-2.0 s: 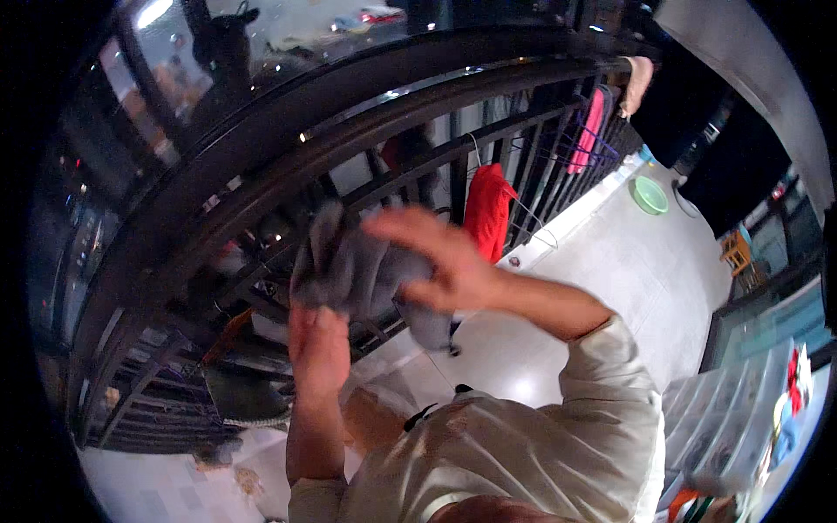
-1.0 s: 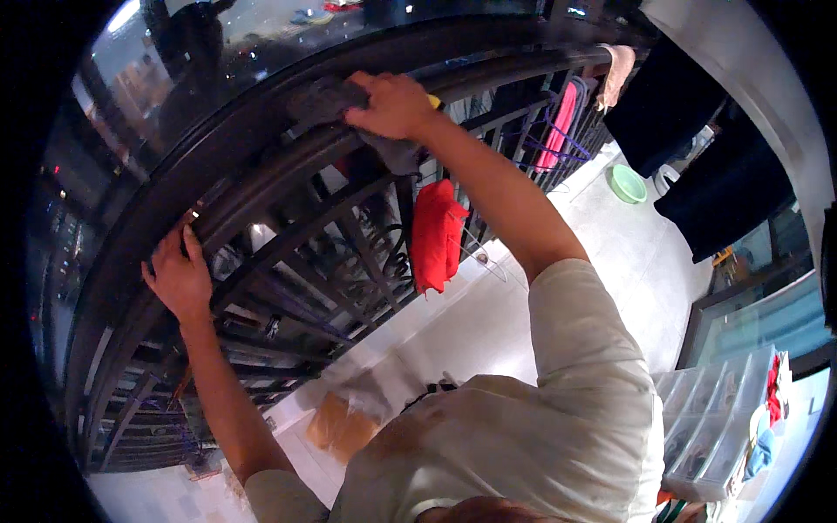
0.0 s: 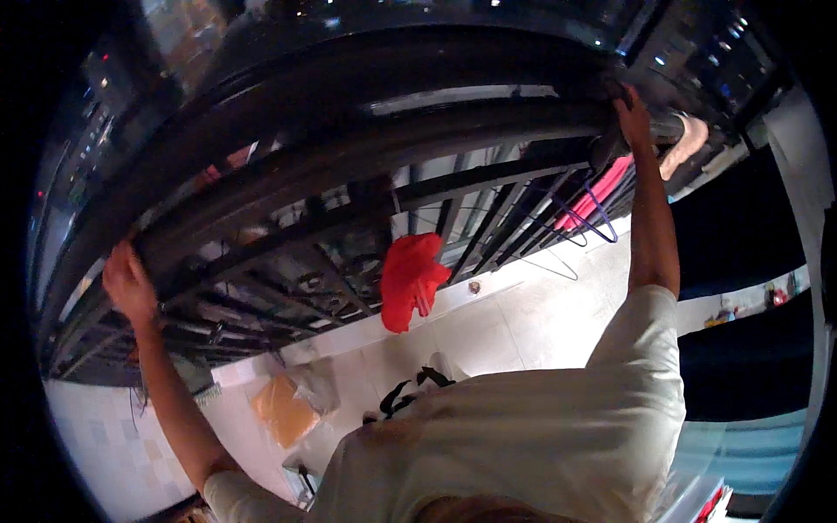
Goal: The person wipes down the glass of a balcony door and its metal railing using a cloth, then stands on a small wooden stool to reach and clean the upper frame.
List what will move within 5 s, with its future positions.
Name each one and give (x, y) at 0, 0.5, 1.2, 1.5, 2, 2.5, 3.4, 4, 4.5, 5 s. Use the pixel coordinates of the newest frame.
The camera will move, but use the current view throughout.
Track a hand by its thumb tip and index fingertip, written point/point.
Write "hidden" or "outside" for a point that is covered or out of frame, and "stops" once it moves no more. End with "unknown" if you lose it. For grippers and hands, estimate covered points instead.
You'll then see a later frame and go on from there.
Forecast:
gray and yellow cleaning cloth: (611, 120) (346, 131) (257, 178) (491, 111) (598, 173) (566, 167) (538, 183) (452, 288) (507, 186) (495, 196)
left hand: (128, 249)/(126, 235) (141, 230)/(139, 222) (136, 232)/(136, 216) (136, 229)/(137, 215) (125, 241)/(124, 221) (125, 241)/(123, 223) (130, 236)/(128, 217) (126, 235)/(123, 218) (130, 236)/(129, 220) (134, 234)/(134, 222)
right hand: (614, 98)/(621, 82) (335, 139)/(335, 81) (249, 176)/(247, 124) (495, 123)/(508, 84) (602, 159)/(617, 146) (567, 137)/(576, 126) (544, 162)/(543, 138) (475, 273)/(471, 236) (517, 168)/(521, 143) (477, 172)/(474, 145)

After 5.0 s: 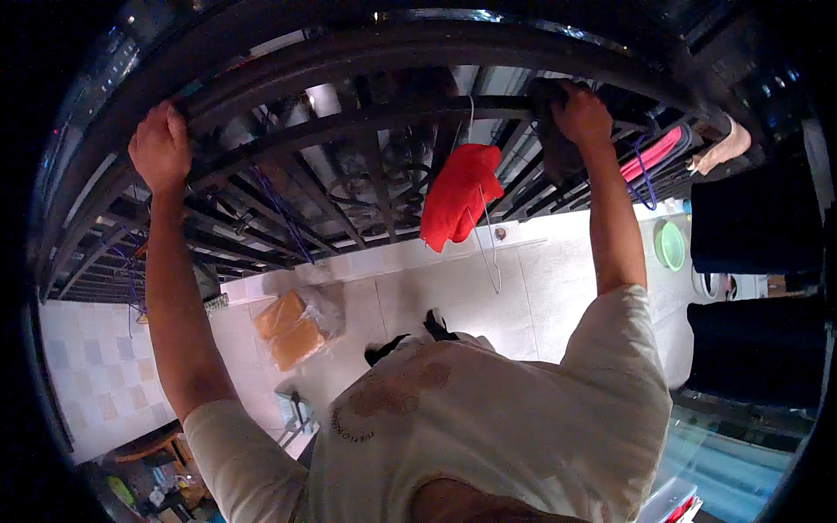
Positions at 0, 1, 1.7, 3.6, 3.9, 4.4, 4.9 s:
gray and yellow cleaning cloth: (555, 128) (413, 140) (399, 132) (193, 195) (170, 214) (164, 222) (194, 206)
left hand: (171, 109)/(171, 100) (184, 101)/(182, 93) (185, 102)/(181, 91) (267, 376)/(260, 364) (273, 378)/(270, 367) (279, 381)/(275, 370) (293, 380)/(291, 368)
right hand: (542, 102)/(542, 78) (421, 111)/(425, 86) (400, 98)/(416, 86) (171, 181)/(169, 155) (159, 200)/(151, 183) (160, 220)/(151, 207) (182, 188)/(174, 167)

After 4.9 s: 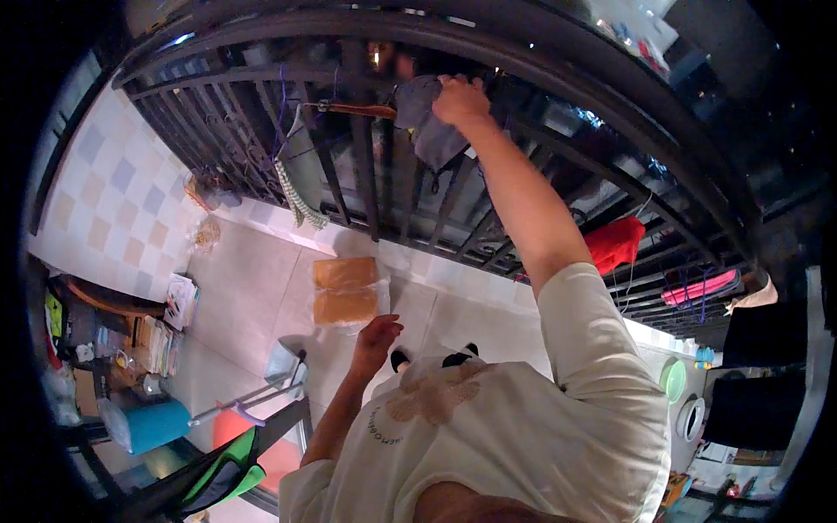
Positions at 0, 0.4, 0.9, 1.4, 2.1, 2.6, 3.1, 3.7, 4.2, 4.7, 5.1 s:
gray and yellow cleaning cloth: (429, 120) (450, 165) (528, 160) (563, 174) (465, 300) (383, 305) (415, 347) (356, 356) (315, 345) (352, 392) (387, 430)
left hand: (395, 331)/(397, 319) (398, 332)/(400, 321) (407, 329)/(410, 318) (405, 336)/(408, 328) (386, 349)/(387, 339) (385, 357)/(377, 331) (385, 366)/(399, 355) (355, 364)/(350, 351) (304, 356)/(314, 340) (344, 402)/(354, 390) (376, 442)/(384, 432)
right hand: (436, 99)/(436, 77) (469, 129)/(465, 104) (557, 149)/(561, 130) (585, 164)/(597, 145) (481, 282)/(478, 272) (406, 280)/(383, 281) (412, 312)/(401, 327) (355, 351)/(347, 350) (356, 308)/(354, 305) (397, 327)/(401, 327) (369, 309)/(372, 309)

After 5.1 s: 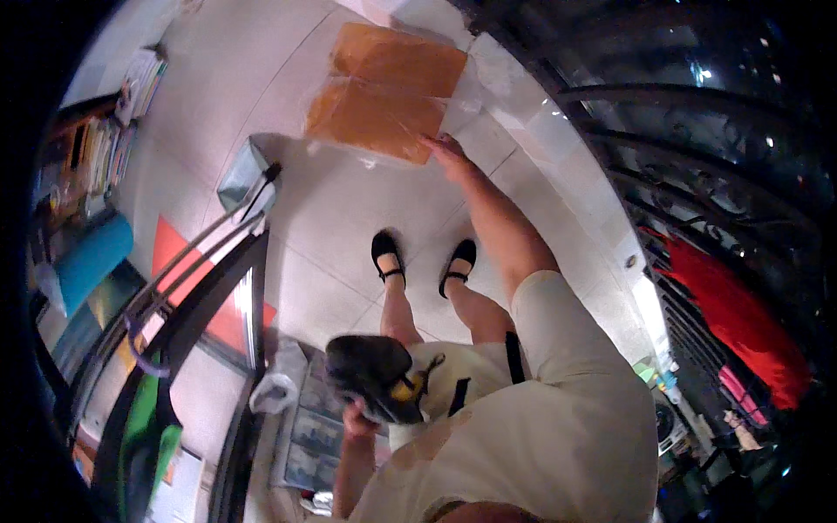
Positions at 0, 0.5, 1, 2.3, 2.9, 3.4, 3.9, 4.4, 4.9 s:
gray and yellow cleaning cloth: (375, 377) (348, 363) (354, 349) (647, 304) hidden hidden hidden hidden hidden
small plastic-wrapped wooden stool: (386, 94) (420, 118) (512, 218) (557, 251) stops
left hand: (355, 401)/(368, 370) (328, 391)/(341, 362) (333, 376)/(351, 347) (620, 375)/(629, 283) unknown
right hand: (419, 137)/(420, 135) (427, 153)/(428, 145) (503, 259)/(506, 247) (738, 430)/(749, 430) unknown

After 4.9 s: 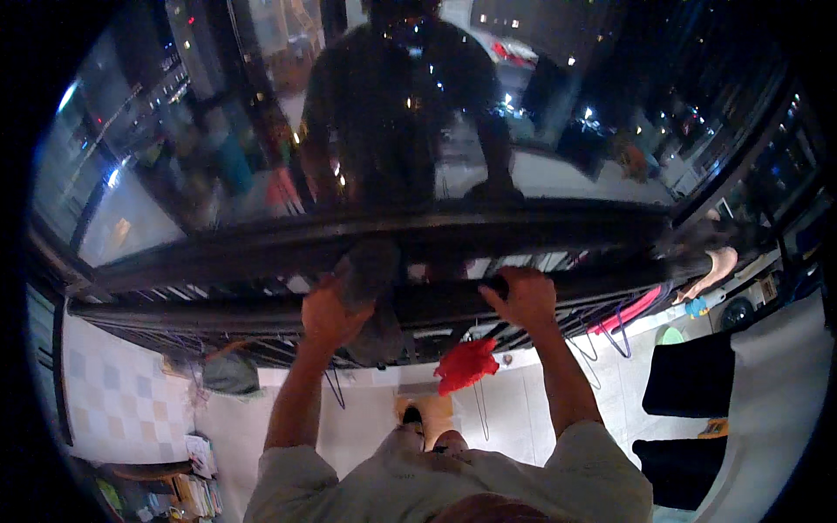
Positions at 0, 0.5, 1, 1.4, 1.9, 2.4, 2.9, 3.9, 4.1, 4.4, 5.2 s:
gray and yellow cleaning cloth: (371, 298) (377, 296) (192, 137) hidden hidden hidden hidden hidden hidden hidden hidden
left hand: (371, 301)/(350, 279) (377, 301)/(358, 281) (192, 128)/(141, 106) unknown

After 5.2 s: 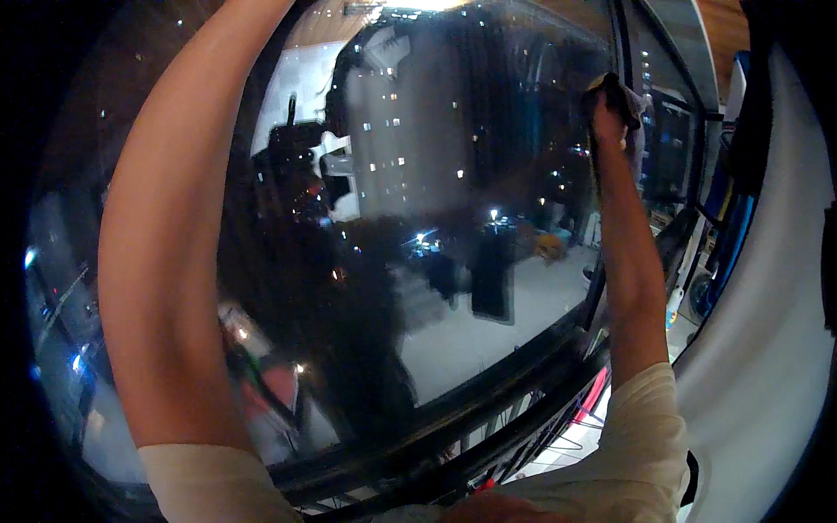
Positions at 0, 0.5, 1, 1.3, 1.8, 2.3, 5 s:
gray and yellow cleaning cloth: (619, 105) (484, 31) (496, 74) (604, 157) (598, 109) (586, 239) (568, 231)
left hand: outside outside (476, 44)/outside (474, 61)/(479, 9) (490, 61)/(492, 5) (460, 96)/(470, 48) (529, 225)/(547, 192)
right hand: (593, 82)/(604, 81) (450, 28)/outside (476, 78)/(492, 35) (572, 148)/(593, 144) (560, 73)/(578, 66) (558, 238)/(579, 226) (514, 239)/(537, 202)

